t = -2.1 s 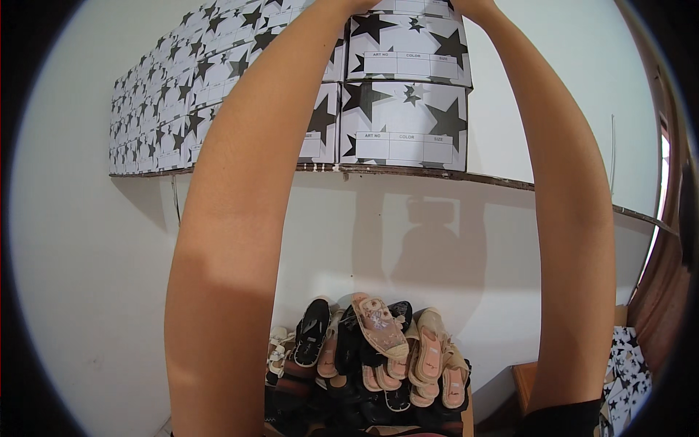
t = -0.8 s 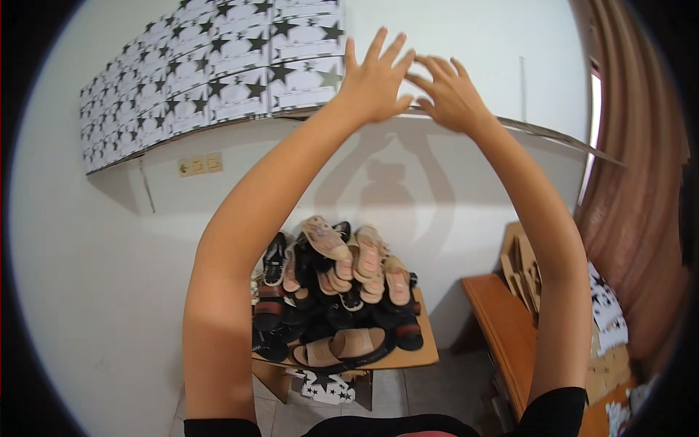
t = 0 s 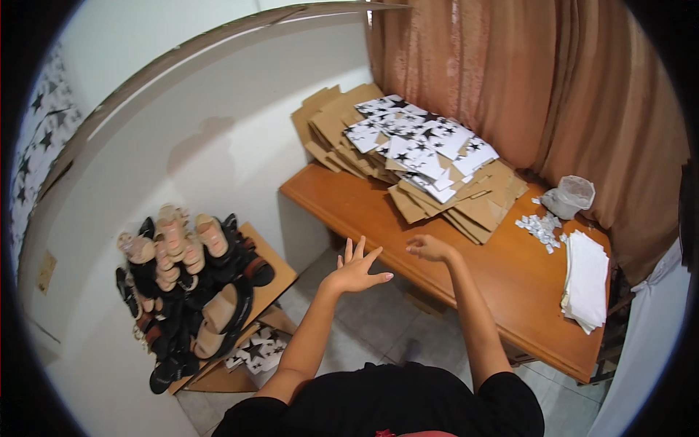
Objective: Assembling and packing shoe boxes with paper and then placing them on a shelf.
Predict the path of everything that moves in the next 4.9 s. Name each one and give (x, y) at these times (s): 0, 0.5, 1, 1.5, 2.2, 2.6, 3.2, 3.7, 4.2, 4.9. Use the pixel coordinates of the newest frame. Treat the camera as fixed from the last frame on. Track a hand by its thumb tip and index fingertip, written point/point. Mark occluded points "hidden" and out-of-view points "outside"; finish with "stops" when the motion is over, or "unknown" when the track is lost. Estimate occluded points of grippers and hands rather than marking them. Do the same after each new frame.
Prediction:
folding star-patterned shoe box: (424, 154) (424, 154) (426, 147) (430, 146) (462, 147) (498, 171) (540, 226) (530, 256) (529, 265) (535, 263)
left hand: (393, 279)/(378, 247) (440, 236)/(426, 216) (423, 198)/(410, 185) (407, 171)/(406, 178) (462, 196)/(462, 164) (488, 189)/(493, 168) (481, 215)/(481, 209) (476, 248)/(473, 256) (466, 246)/(464, 247) (497, 279)/(479, 242)
right hand: (406, 248)/(407, 241) (441, 212)/(443, 205) (433, 180)/(445, 180) (450, 180)/(455, 180) (482, 189)/(489, 191) (524, 227)/(533, 225) (569, 287)/(573, 285) (564, 309)/(570, 303) (564, 302)/(566, 296) (553, 283)/(569, 272)

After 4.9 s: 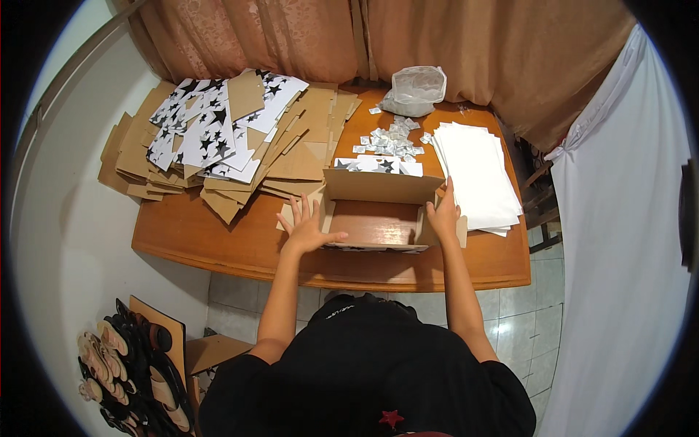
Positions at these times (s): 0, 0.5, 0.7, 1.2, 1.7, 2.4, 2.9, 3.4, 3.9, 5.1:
left hand: (346, 239)/(311, 202) (349, 250)/(321, 197) (362, 253)/(347, 202) (372, 272)/(368, 210) (374, 270)/(367, 215) (319, 208)/(295, 192) (369, 254)/(351, 226) (342, 284)/(347, 242) (351, 215)/(338, 195) (340, 223)/(328, 211)
right hand: (428, 203)/(445, 182) (418, 227)/(425, 207) (421, 229)/(424, 208) (464, 220)/(454, 222) (401, 220)/(421, 192) (389, 218)/(414, 186) unknown

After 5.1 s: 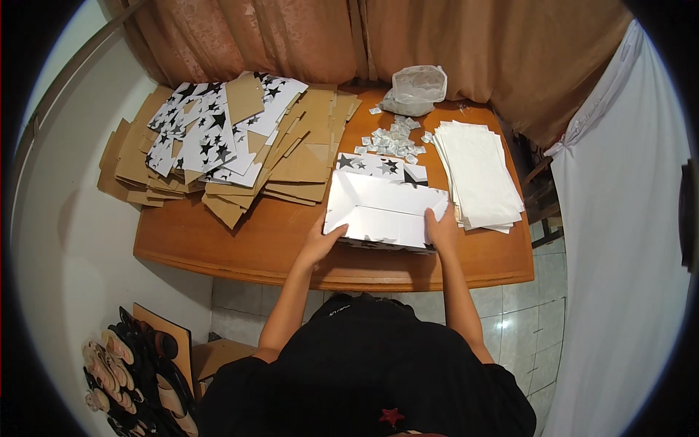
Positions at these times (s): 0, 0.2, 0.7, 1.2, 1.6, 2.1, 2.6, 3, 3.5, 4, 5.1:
folding star-patterned shoe box: (387, 208) (387, 195) (359, 164) (371, 201) (376, 203) (375, 201) (373, 202) (376, 200) stops
white tissue paper sheet: (478, 175) (478, 175) (478, 175) (478, 175) (478, 175) (478, 175) (478, 175) (479, 172) (487, 175) (461, 186) (376, 195)
left hand: (345, 225)/(331, 213) (349, 217)/(327, 185) (382, 222)/(365, 183) (411, 252)/(423, 236) (322, 233)/(323, 223) (330, 225)/(327, 208) (337, 221)/(331, 198) (401, 220)/(399, 196) (466, 194)/(464, 212) (437, 177)/(439, 176) (392, 225)/(389, 204)
right hand: (429, 210)/(446, 199) (432, 207)/(449, 197) (420, 199)/(418, 192) (431, 204)/(423, 206) (434, 209)/(426, 207) (420, 198)/(431, 176) (409, 200)/(422, 179) (455, 214)/(467, 200) (476, 219)/(478, 217) (435, 238)/(439, 230) (386, 182)/(384, 163)

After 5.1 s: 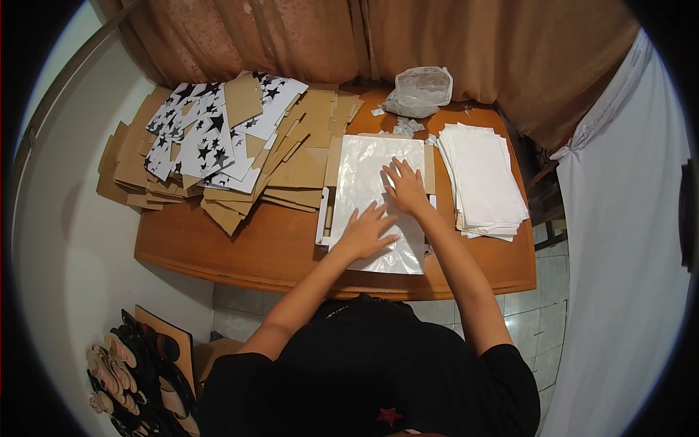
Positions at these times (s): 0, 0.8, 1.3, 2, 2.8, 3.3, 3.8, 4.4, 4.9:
small silica gel packet: hidden hidden hidden hidden (430, 142) (435, 134) (387, 195) (373, 219) (373, 219)
left hand: (394, 234)/(390, 212) (383, 242)/(373, 241) (396, 242)/(385, 244) (405, 227)/(406, 220) (412, 179)/(401, 173) (409, 176)/(401, 168) (357, 168)/(351, 156) (353, 174)/(342, 164) (352, 180)/(347, 174)
right hand: (388, 188)/(387, 168) (410, 195)/(415, 175) (415, 190)/(416, 179) (421, 181)/(426, 172) (431, 149)/(430, 141) (432, 141)/(431, 137) (395, 194)/(394, 189) (409, 185)/(422, 182) (419, 187)/(426, 176)

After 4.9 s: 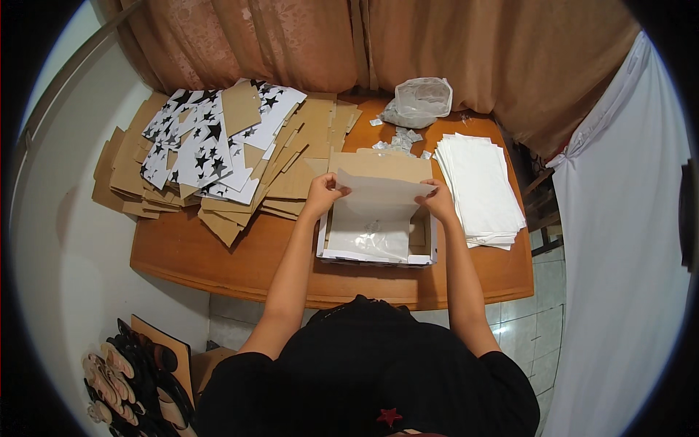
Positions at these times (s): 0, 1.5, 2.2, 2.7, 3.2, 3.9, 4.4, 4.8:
folding star-patterned shoe box: (378, 217) (377, 218) (378, 233) (372, 232) stops
white tissue paper sheet: (374, 216) (384, 235) (379, 234) hidden hidden hidden hidden hidden
left hand: (349, 192)/(344, 186) (377, 243)/(377, 236) (333, 255)/(325, 243) (368, 275)/(365, 257) (359, 279)/(361, 264) (355, 277)/(365, 263) (362, 266)/(366, 261) (361, 263)/(366, 258)
right hand: (415, 197)/(422, 186) (423, 203)/(431, 189) (460, 200)/(436, 201) (407, 258)/(418, 235) (389, 260)/(402, 237) (391, 258)/(395, 243) (377, 265)/(377, 262) (374, 261)/(376, 260)

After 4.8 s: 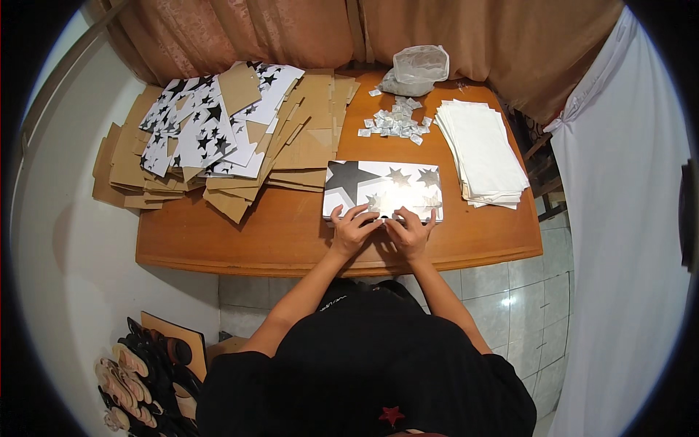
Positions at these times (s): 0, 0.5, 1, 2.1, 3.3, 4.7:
folding star-patterned shoe box: (383, 192) (382, 195) (369, 229) hidden hidden hidden
left hand: (375, 226)/(379, 221) (379, 226)/(381, 218) (376, 258)/(342, 254) unknown
right hand: (388, 224)/(389, 222) (402, 190)/(412, 171) (408, 230)/(401, 211) unknown

